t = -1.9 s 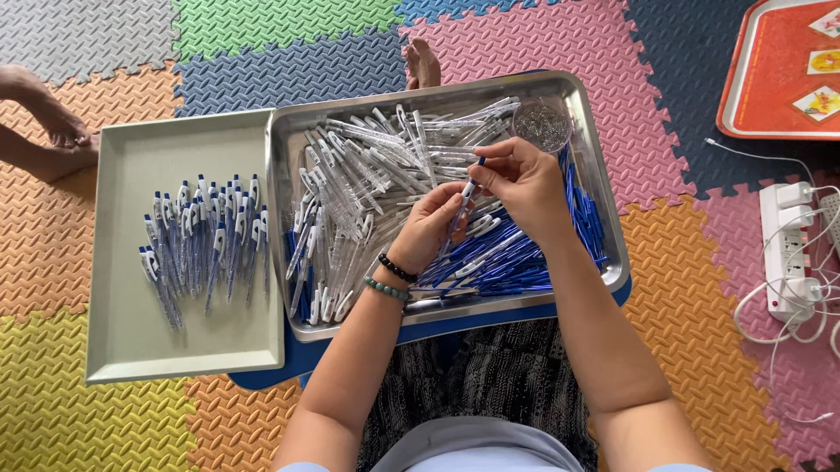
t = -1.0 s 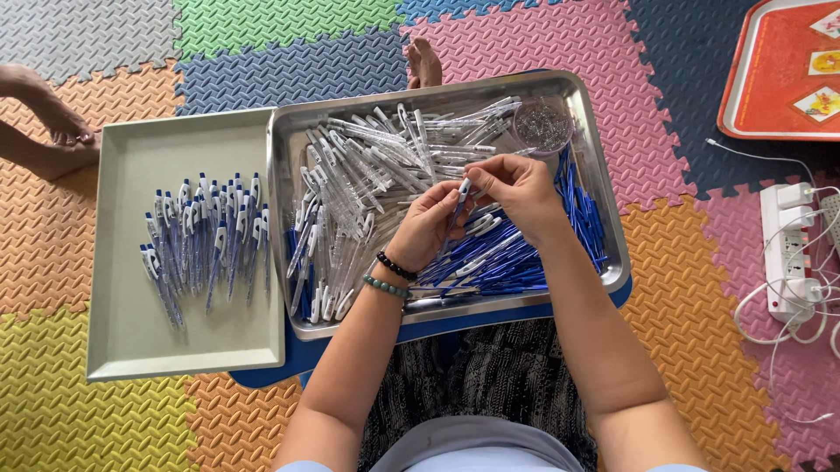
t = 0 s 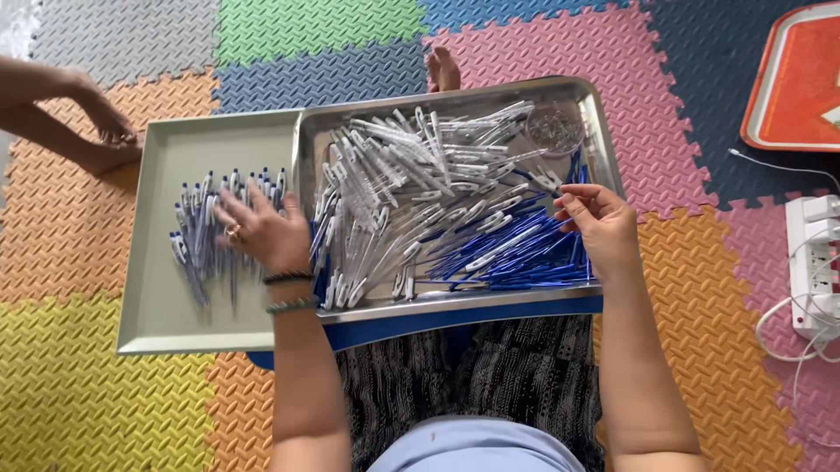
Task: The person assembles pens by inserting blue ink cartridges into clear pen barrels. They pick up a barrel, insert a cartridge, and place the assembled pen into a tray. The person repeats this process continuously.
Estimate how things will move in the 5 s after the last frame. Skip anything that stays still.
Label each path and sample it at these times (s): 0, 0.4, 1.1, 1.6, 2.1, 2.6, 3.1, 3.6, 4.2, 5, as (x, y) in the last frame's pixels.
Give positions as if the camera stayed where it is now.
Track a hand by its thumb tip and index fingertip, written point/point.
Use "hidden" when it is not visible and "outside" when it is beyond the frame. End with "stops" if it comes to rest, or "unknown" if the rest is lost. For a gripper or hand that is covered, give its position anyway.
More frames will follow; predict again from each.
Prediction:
clear pen barrel with white clip: hidden (452, 221) (447, 178) (475, 190) (473, 200) (471, 201) (476, 206) (473, 201) (469, 201) (476, 207)
small metal spring: hidden hidden hidden (556, 132) (564, 123) (507, 164) (503, 176) hidden hidden hidden
left hand: (287, 192)/(249, 179) (466, 238)/(462, 221) (457, 181)/(449, 159) (479, 202)/(477, 176) (471, 208)/(475, 180) (469, 210)/(476, 182) (476, 211)/(488, 183) (472, 210)/(478, 183) (470, 207)/(473, 182) (476, 214)/(482, 186)
right hand: (564, 193)/(565, 188) (598, 199)/(598, 192) (568, 141)/(567, 134) (557, 136)/(560, 129) (562, 127)/(570, 122) (511, 168)/(513, 163) (508, 174)/(512, 170) (538, 158)/(532, 142) (553, 206)/(558, 201) (587, 181)/(592, 177)

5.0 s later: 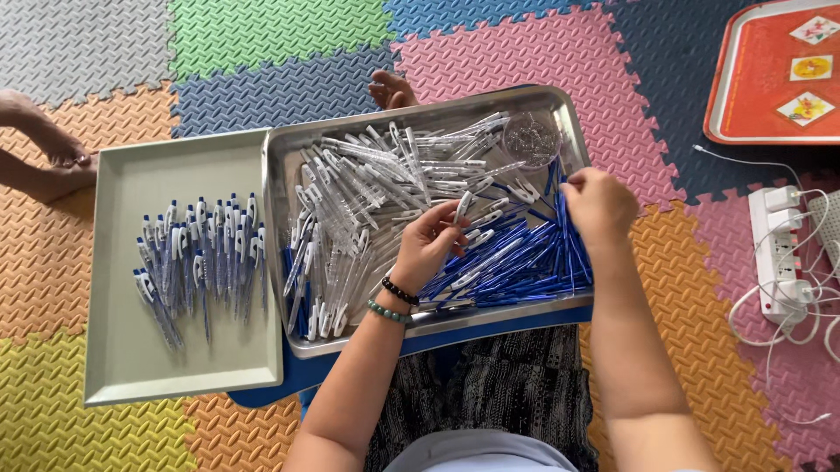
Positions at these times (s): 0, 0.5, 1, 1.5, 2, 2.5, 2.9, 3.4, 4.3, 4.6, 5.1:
blue ink cartridge: (563, 210) (547, 196) (501, 179) (486, 195) hidden hidden hidden hidden hidden hidden hidden
blue pen push button: hidden hidden hidden hidden hidden (539, 200) (515, 191) (486, 184) (482, 184) (481, 186) (474, 191)
right hand: (565, 188)/(569, 184) (552, 184)/(552, 160) (527, 137)/(538, 129) (511, 153)/(521, 146) (516, 177)/(516, 159) (533, 211)/(541, 191) (511, 183)/(515, 170) (484, 169)/(495, 162) (478, 175)/(485, 165) (479, 175)/(486, 168) (475, 178)/(481, 176)

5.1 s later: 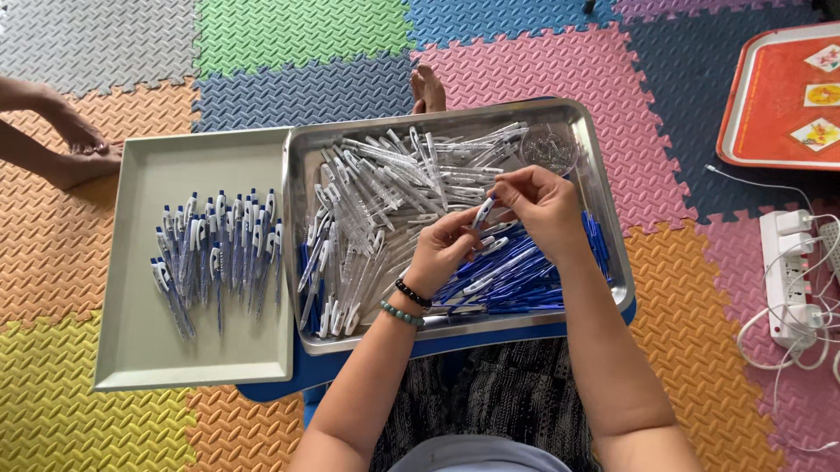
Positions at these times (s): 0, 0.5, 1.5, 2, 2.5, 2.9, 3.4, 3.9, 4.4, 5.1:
clear pen barrel with white clip: (472, 229) (472, 227) (243, 224) hidden hidden hidden hidden hidden hidden hidden
clear pen barrel with white clip: hidden hidden (408, 294) (408, 294) (409, 289) (407, 284) (466, 188) (460, 195) (460, 193) (432, 194)
small metal spring: hidden hidden hidden hidden hidden (555, 144) (551, 136) (485, 199) (479, 202) (475, 203)
left hand: (475, 238)/(481, 207) (474, 234)/(478, 204) (252, 240)/(239, 205) (398, 232)/(397, 226) (412, 269)/(404, 257) (418, 245)/(415, 235) (462, 216)/(469, 195) (489, 203)/(485, 197) (484, 208)/(477, 206) (468, 202)/(458, 196)
right hand: (495, 182)/(501, 181) (491, 184)/(494, 190) (577, 188)/(578, 184) (573, 197)/(575, 195) (545, 165)/(549, 159) (556, 137)/(559, 137) (553, 128)/(561, 130) (487, 194)/(492, 191) (475, 206)/(483, 200) (471, 214)/(475, 194)

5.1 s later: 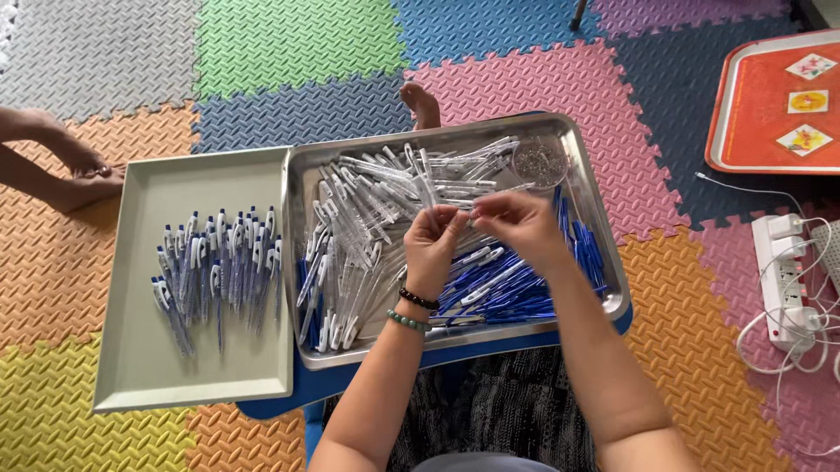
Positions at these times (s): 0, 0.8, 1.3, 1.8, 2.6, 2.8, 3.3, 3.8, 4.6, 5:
clear pen barrel with white clip: (430, 207) (471, 228) (472, 218) (470, 222) (481, 227) (480, 227) (480, 228) (469, 228) (465, 227) (471, 234)
small metal spring: (472, 215) (489, 197) hidden hidden hidden hidden hidden hidden hidden hidden
blue ink cartridge: hidden hidden hidden (566, 218) (523, 164) (511, 174) (510, 179) hidden hidden hidden
blue pen push button: hidden hidden hidden hidden hidden hidden hidden (538, 201) (506, 202) (508, 179)
left hand: (466, 214)/(456, 208) (472, 225)/(481, 208) (469, 227)/(473, 206) (466, 224)/(471, 205) (474, 232)/(482, 212) (474, 233)/(482, 212) (474, 233)/(483, 212) (462, 227)/(472, 208) (459, 224)/(469, 208) (468, 230)/(474, 214)
right hand: (469, 226)/(473, 207) (483, 192)/(495, 185) (569, 203)/(571, 200) (570, 220)/(571, 190) (518, 177)/(547, 123) (509, 183)/(531, 134) (507, 189)/(527, 141) (534, 195)/(537, 192) (502, 206)/(511, 171) (506, 178)/(513, 154)

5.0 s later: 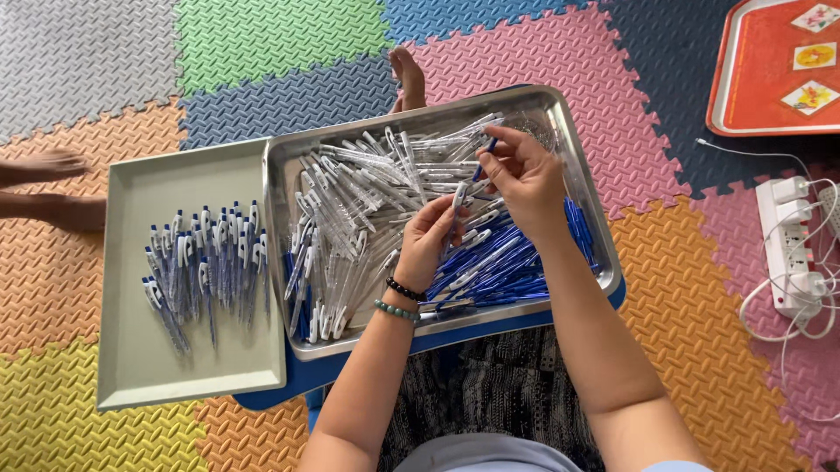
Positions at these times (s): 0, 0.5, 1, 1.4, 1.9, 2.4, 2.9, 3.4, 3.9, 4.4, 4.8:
clear pen barrel with white clip: (453, 216) (453, 216) (452, 213) (451, 213) (452, 216) (454, 215) (452, 214) (452, 212) (447, 204) (239, 238) hidden
blue pen push button: (484, 157) (470, 168) (467, 172) (458, 172) (461, 174) (464, 176) (461, 175) (455, 178) (451, 168) hidden hidden
left hand: (451, 212)/(457, 196) (453, 215)/(458, 196) (453, 212)/(458, 194) (450, 211)/(454, 189) (453, 213)/(456, 189) (452, 214)/(457, 190) (449, 212)/(455, 190) (448, 211)/(455, 186) (445, 205)/(444, 178) (245, 234)/(233, 207) (279, 227)/(263, 206)
right hand: (482, 157)/(489, 131) (462, 166)/(468, 145) (469, 152)/(469, 146) (452, 154)/(459, 150) (459, 154)/(464, 148) (464, 157)/(467, 152) (462, 162)/(462, 161) (455, 171)/(455, 171) (454, 169)/(453, 154) (489, 189)/(486, 180) (507, 197)/(507, 186)

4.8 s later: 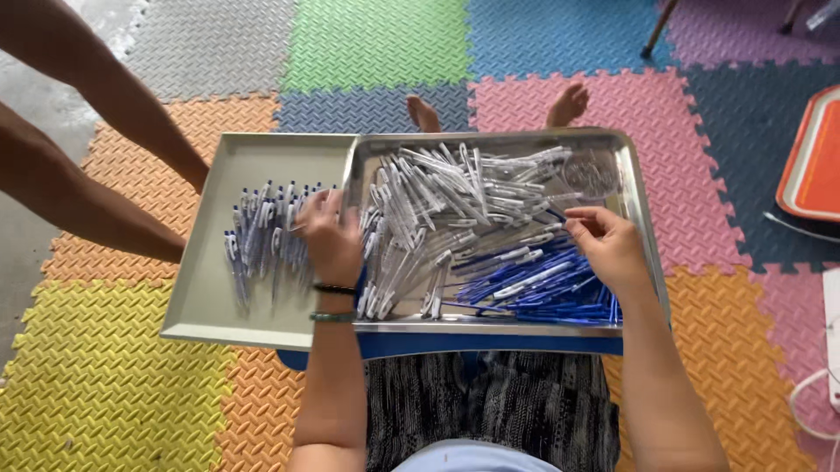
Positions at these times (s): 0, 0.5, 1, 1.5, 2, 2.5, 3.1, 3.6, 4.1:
clear pen barrel with white clip: hidden hidden (503, 254) (498, 235) (505, 221) (506, 236) stops
small metal spring: hidden hidden hidden hidden (592, 173) (591, 165) (596, 167) (602, 162) (594, 155)
left hand: (350, 212)/(342, 191) (490, 232)/(494, 225) (504, 266)/(499, 255) (501, 247)/(498, 244) (504, 229)/(504, 189) (510, 234)/(501, 195) (499, 239)/(499, 198) (500, 240)/(501, 198) (506, 237)/(504, 197)
right hand: (566, 224)/(567, 214) (602, 235)/(603, 233) (609, 222)/(612, 220) (598, 173)/(600, 170) (590, 176)/(597, 174) (588, 167)/(593, 158) (599, 162)/(603, 158) (600, 164)/(602, 159) (598, 148)/(600, 142)

